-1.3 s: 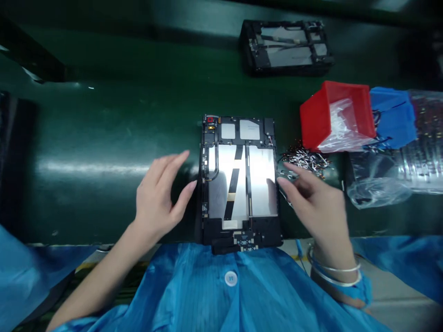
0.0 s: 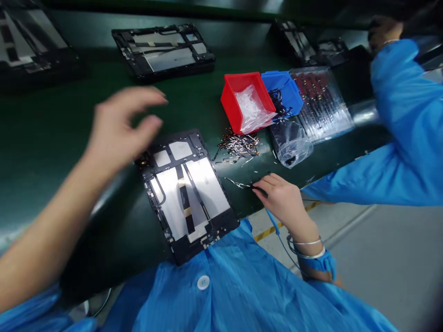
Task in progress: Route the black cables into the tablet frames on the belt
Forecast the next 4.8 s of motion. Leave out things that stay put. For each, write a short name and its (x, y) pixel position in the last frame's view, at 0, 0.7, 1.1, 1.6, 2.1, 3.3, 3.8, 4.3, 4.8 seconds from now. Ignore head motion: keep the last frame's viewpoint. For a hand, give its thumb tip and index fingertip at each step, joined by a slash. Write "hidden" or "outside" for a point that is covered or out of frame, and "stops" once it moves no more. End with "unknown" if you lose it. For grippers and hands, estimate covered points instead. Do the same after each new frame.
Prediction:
black tablet frame with silver panels: (165, 51) (165, 51) (165, 51) (165, 51) (165, 51) hidden (129, 47) (123, 58) (111, 81)
thin black cable: (242, 184) (293, 194) (243, 151) (232, 141) (219, 136) (237, 129) (245, 128) (246, 122) (242, 131)
left hand: (159, 114)/(166, 100) (239, 212)/(236, 185) (232, 155)/(235, 160) (227, 151)/(238, 154) (222, 137)/(222, 144) unknown
right hand: (256, 187)/(254, 191) (292, 189)/(289, 192) (254, 148)/(252, 160) (236, 145)/(230, 145) (236, 123)/(228, 121) (254, 112)/(244, 105) (259, 111)/(247, 105) (255, 113)/(244, 107) (263, 108)/(258, 103)

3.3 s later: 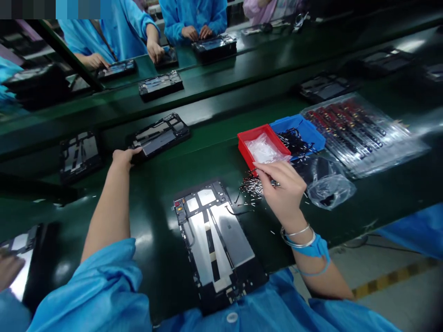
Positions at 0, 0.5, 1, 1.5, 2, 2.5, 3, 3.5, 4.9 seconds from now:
black tablet frame with silver panels: hidden (177, 128) (173, 141) (165, 166) (214, 258) (198, 259) (202, 253) (203, 250) (201, 255)
thin black cable: (242, 189) (249, 189) (247, 185) (247, 189) (215, 233) (176, 257) (177, 256) (182, 249) (185, 250)
right hand: (259, 169)/(249, 166) (264, 168)/(252, 165) (260, 170)/(249, 167) (267, 165)/(261, 162) (219, 216)/(218, 206) (182, 247)/(184, 238) (186, 239)/(189, 242) (188, 233)/(192, 233) (244, 227)/(244, 217)

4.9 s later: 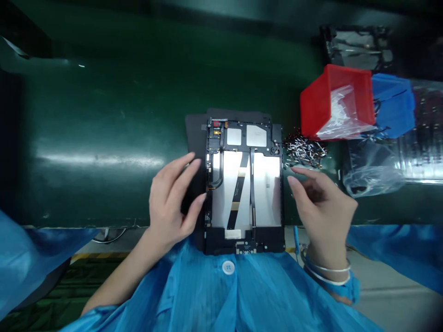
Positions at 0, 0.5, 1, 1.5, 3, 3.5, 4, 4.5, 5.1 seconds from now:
black tablet frame with silver panels: (244, 186) (245, 186) (185, 34) outside stops
thin black cable: (221, 175) (211, 171) hidden hidden hidden hidden hidden hidden hidden
thin black cable: hidden hidden hidden (271, 157) (255, 188) (256, 184) (253, 174) (251, 173) (238, 178)
left hand: (204, 193)/(207, 163) (206, 214)/(186, 171) (169, 48)/(158, 34) unknown
right hand: (286, 178)/(286, 170) (273, 193)/(268, 170) (328, 176)/(320, 176) (284, 164)/(275, 164) (294, 174)/(291, 178) (266, 181)/(259, 183) (258, 172)/(252, 175) (258, 180)/(250, 174) (244, 183)/(245, 188)

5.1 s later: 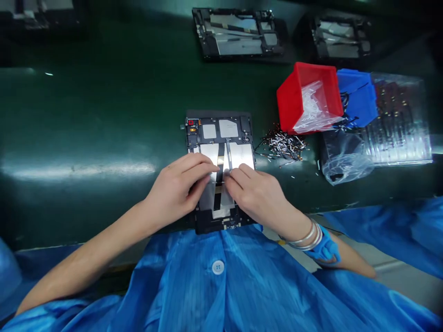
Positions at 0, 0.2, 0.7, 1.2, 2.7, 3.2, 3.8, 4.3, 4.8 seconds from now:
black tablet frame with silver panels: (237, 34) (237, 34) (237, 34) (237, 34) (237, 34) (214, 27) (196, 21) (229, 1) (226, 184)
thin black cable: (221, 177) (226, 173) (263, 153) (255, 128) (262, 127) (297, 115) (307, 117) (291, 123) (282, 136)
left hand: (207, 176)/(219, 173) (221, 177)/(226, 175) (258, 156)/(259, 167) (252, 132)/(255, 121) (273, 128)/(274, 93) unknown
right hand: (228, 182)/(230, 186) (232, 178)/(233, 185) (267, 154)/(262, 154) (309, 108)/(301, 98) (266, 129)/(251, 128) (311, 108)/(306, 102) (317, 114)/(315, 111) (308, 113)/(301, 110) (305, 119)/(313, 120)

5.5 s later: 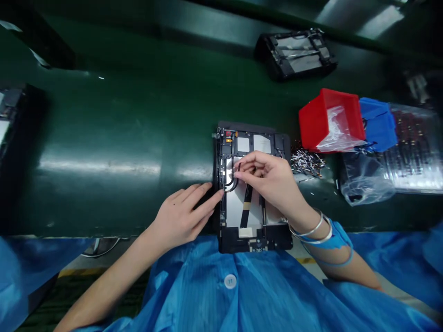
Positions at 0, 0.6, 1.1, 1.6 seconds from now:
black tablet frame with silver panels: (253, 189) (251, 183) (253, 177) (253, 175)
left hand: (209, 207)/(221, 192) (203, 203)/(221, 193) (223, 215)/(233, 190) (227, 218)/(232, 191)
right hand: (232, 173)/(235, 168) (236, 164)/(240, 168) (235, 157)/(238, 156) (236, 156)/(239, 159)

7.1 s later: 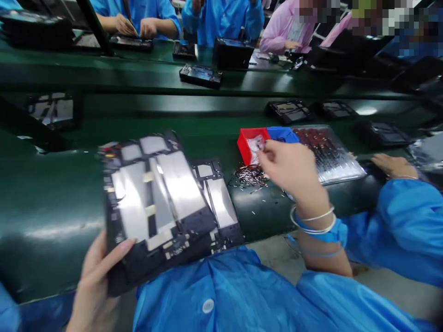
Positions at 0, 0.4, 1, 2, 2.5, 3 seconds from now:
black tablet frame with silver panels: (156, 203) (179, 205) (208, 208) stops
thin black cable: (122, 189) (152, 194) (186, 199) hidden hidden hidden
right hand: (257, 152)/(260, 158) (237, 158)/(240, 166) (233, 168)/(229, 171) (230, 161)/(230, 161) (260, 146)/(254, 142) (225, 164)/(221, 166)

